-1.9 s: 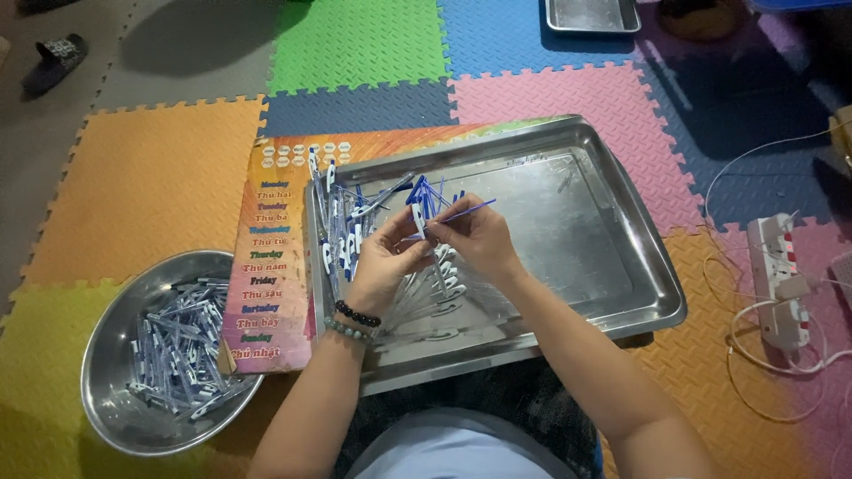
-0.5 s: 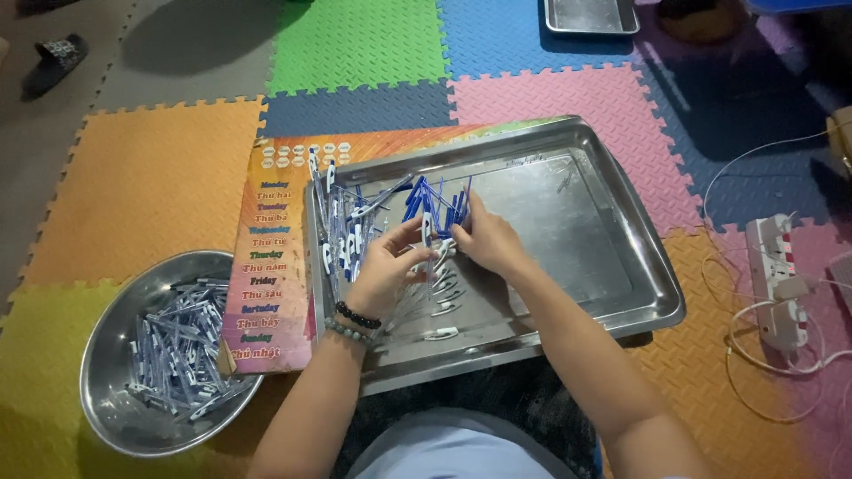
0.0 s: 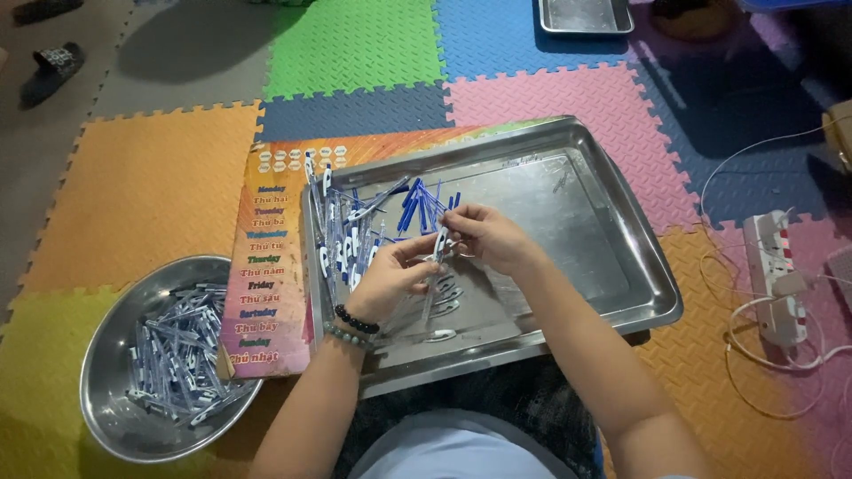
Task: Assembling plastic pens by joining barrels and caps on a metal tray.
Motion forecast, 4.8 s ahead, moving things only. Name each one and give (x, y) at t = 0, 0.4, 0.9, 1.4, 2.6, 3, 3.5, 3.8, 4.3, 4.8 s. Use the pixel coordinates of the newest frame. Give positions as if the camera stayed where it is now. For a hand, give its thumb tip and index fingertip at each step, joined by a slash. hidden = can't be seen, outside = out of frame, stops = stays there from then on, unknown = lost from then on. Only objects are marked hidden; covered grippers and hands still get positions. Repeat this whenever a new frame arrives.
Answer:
clear pen barrel with white clip: (437, 263) (436, 268) (419, 266) (408, 264) (432, 256) hidden hidden hidden hidden hidden
clear pen barrel with white clip: (381, 198) (381, 198) (381, 198) (381, 198) (381, 198) (381, 198) (381, 198) (380, 204) (321, 169) (417, 217)
thin blue ink refill: hidden hidden hidden (452, 222) (578, 158) (560, 172) (559, 156) (558, 145) (558, 126) (477, 178)
dark blue pen plunger: (446, 224) (469, 200) (479, 206) stops
left hand: (438, 269)/(438, 234) (438, 276)/(442, 235) (427, 251)/(430, 235) (422, 244)/(426, 237) (433, 281)/(434, 266) (439, 275)/(443, 266) (336, 227)/(338, 220) (360, 216)/(351, 212) (352, 168)/(348, 173) (424, 231)/(420, 201)
right hand: (445, 216)/(445, 221) (472, 186)/(465, 188) (440, 221)/(431, 241) (466, 192)/(461, 205) (604, 146)/(598, 149) (573, 139)/(564, 146) (489, 324)/(490, 317) (549, 212)/(551, 205) (553, 126)/(538, 148) (456, 188)/(454, 184)

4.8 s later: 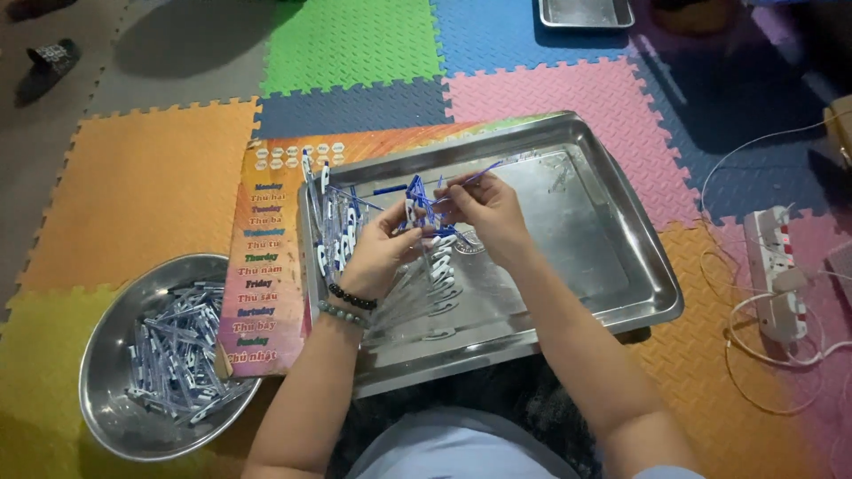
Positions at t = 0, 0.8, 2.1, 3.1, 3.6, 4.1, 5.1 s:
clear pen barrel with white clip: (413, 217) (416, 216) (411, 215) (442, 248) (438, 258) (413, 259) (411, 259)
thin blue ink refill: (474, 177) (458, 200) (446, 224) (478, 190) (457, 193) (438, 197) (441, 196)
dark blue pen plunger: hidden hidden hidden (457, 211) (533, 188) stops
left hand: (421, 231)/(417, 201) (432, 237)/(415, 194) (428, 231)/(405, 193) (442, 263)/(444, 230) (443, 265)/(443, 229) (424, 245)/(414, 218) (420, 245)/(428, 219)
right hand: (453, 187)/(451, 183) (429, 221)/(439, 211) (425, 225)/(425, 217) (462, 189)/(455, 195) (535, 161)/(554, 152) (440, 204)/(434, 230) (449, 206)/(449, 211)

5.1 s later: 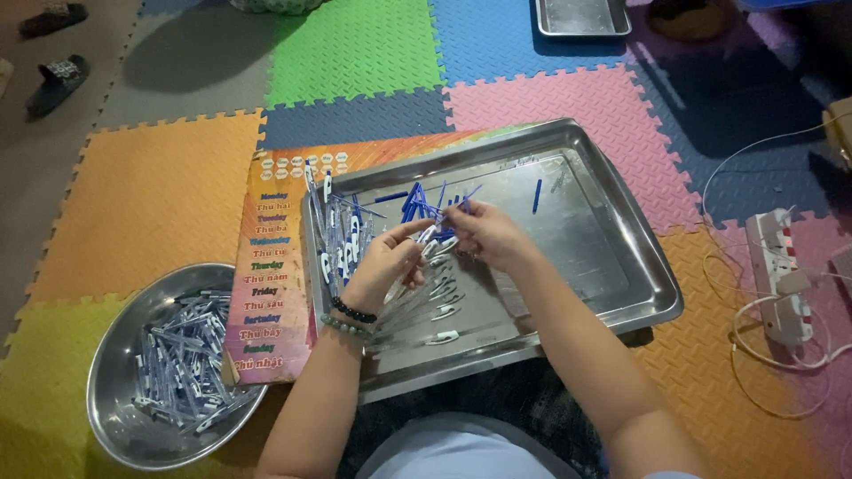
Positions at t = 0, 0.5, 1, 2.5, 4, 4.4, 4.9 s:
clear pen barrel with white clip: hidden hidden hidden (391, 211) (416, 224) stops
thin blue ink refill: (461, 204) (574, 159) (578, 151) (455, 203) (461, 206) (460, 210) (457, 214)
left hand: (420, 248)/(428, 223) (421, 277)/(419, 270) (365, 236)/(362, 231) (365, 209)/(346, 202) (424, 241)/(418, 215) stops
right hand: (448, 209)/(449, 215) (561, 163)/(562, 162) (567, 155)/(563, 153) (437, 209)/(434, 222) (429, 227)/(436, 219) stops

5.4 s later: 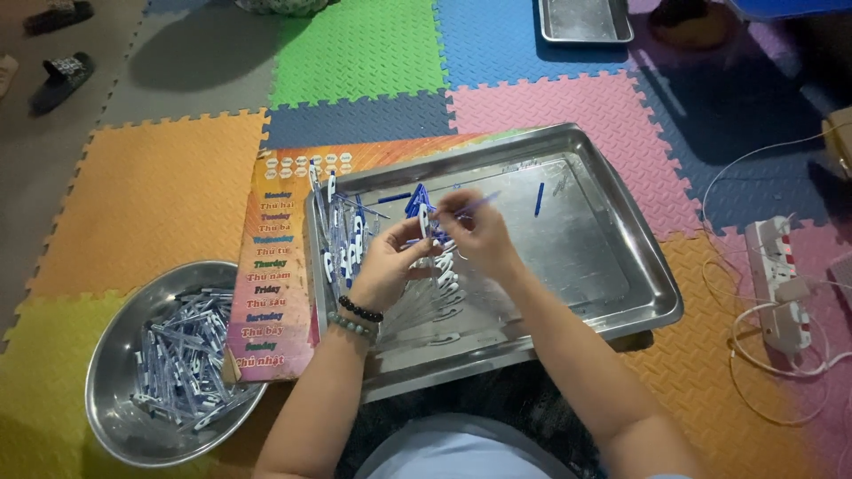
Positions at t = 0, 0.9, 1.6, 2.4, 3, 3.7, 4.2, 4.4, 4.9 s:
clear pen barrel with white clip: (425, 228) (443, 259) (435, 263) (404, 257) (428, 258) (441, 247) stops
thin blue ink refill: (473, 205) (453, 197) hidden hidden hidden hidden hidden hidden hidden
thin blue ink refill: hidden hidden hidden (446, 223) (500, 191) hidden hidden hidden hidden
left hand: (431, 242)/(428, 219) (445, 262)/(448, 236) (441, 258)/(439, 224) (421, 236)/(425, 225) (436, 256)/(436, 238) (453, 242)/(446, 231) (442, 238)/(435, 227) (438, 235)/(430, 225) (433, 236)/(425, 227)
right hand: (437, 217)/(437, 204) (456, 205)/(452, 213) (458, 204)/(455, 209) (464, 199)/(453, 207) (537, 155)/(530, 158) (500, 188)/(490, 183) (546, 275)/(552, 271) (579, 300)/(582, 294) (613, 295)/(614, 285)

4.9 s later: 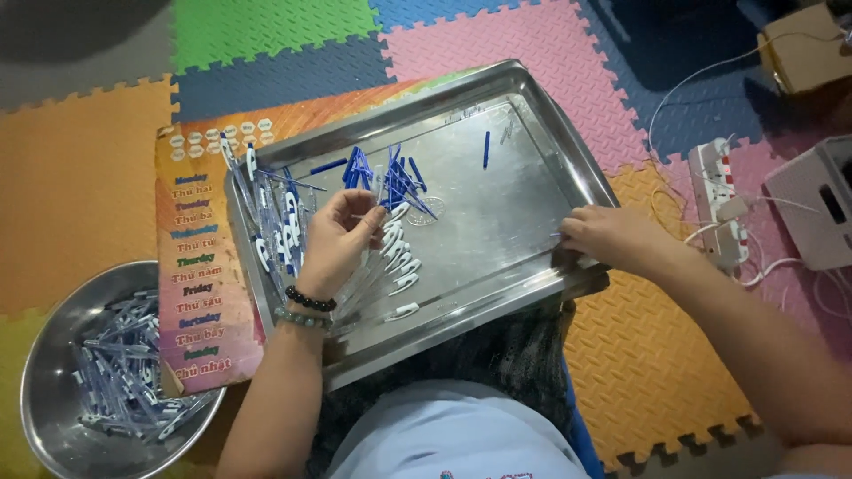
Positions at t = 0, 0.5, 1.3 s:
left hand: (385, 210)/(376, 200) (386, 215)/(378, 205) (373, 238)/(369, 227)
right hand: (575, 250)/(575, 239) (505, 116)/(513, 104) (476, 155)/(470, 148)

